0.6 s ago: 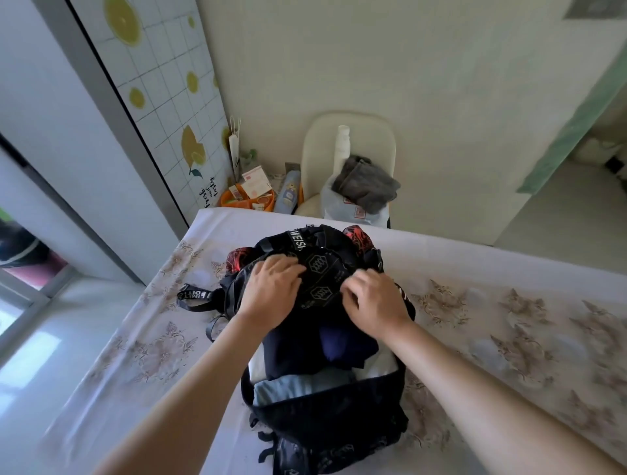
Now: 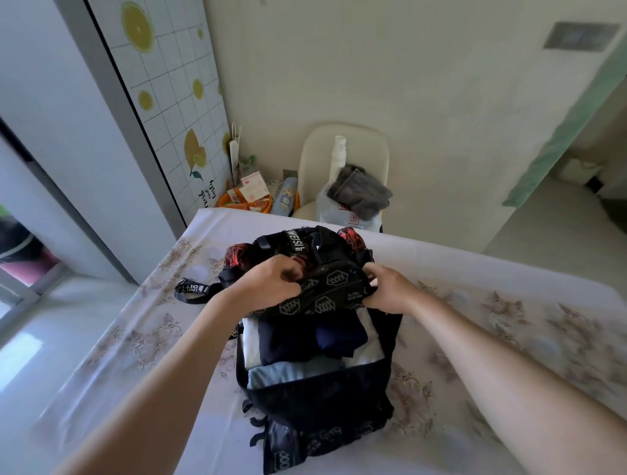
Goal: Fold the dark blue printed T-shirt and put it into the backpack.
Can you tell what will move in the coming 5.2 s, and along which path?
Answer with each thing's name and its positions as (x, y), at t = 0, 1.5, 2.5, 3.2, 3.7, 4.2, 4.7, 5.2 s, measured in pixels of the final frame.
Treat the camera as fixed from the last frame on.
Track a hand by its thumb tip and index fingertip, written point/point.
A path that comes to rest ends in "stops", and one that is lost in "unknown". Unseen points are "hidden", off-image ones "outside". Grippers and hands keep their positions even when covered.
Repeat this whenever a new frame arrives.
black and red patterned backpack: (309, 338) (322, 318) (343, 351) (345, 360) (315, 372) (279, 374) (253, 359) (259, 341)
left hand: (301, 289)/(302, 285) (372, 304)/(369, 287) (382, 371)/(388, 378) (345, 392)/(333, 410) (258, 408)/(255, 434) (227, 388)/(231, 391) (225, 354)/(223, 361) (218, 311)/(220, 315)
right hand: (359, 303)/(360, 284) (392, 318)/(400, 331) (413, 365)/(392, 361) (350, 405)/(341, 380) (330, 395)/(326, 371) (261, 410)/(268, 398) (229, 399)/(240, 377) (236, 394)/(240, 381)

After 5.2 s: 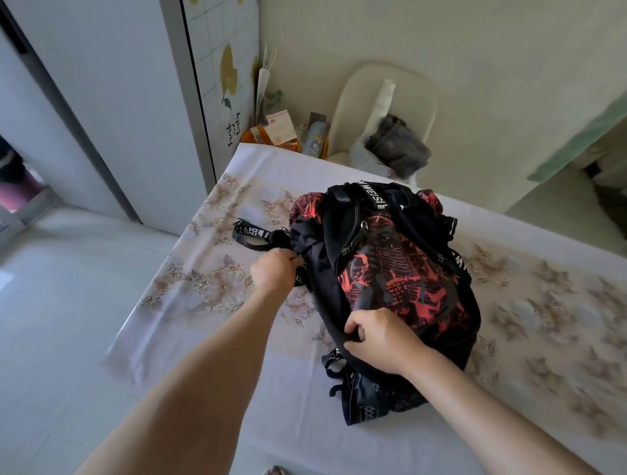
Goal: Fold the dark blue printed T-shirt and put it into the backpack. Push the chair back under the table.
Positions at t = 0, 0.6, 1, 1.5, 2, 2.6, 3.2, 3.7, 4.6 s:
black and red patterned backpack: (390, 289) (396, 291) (429, 302) (529, 343) hidden hidden hidden hidden hidden
left hand: (299, 256)/(299, 260) (412, 322)/(400, 276) (417, 317)/(408, 275) outside outside outside outside outside outside
right hand: (346, 340)/(345, 328) (414, 311)/(428, 274) (424, 316)/(432, 275) outside outside outside outside outside outside

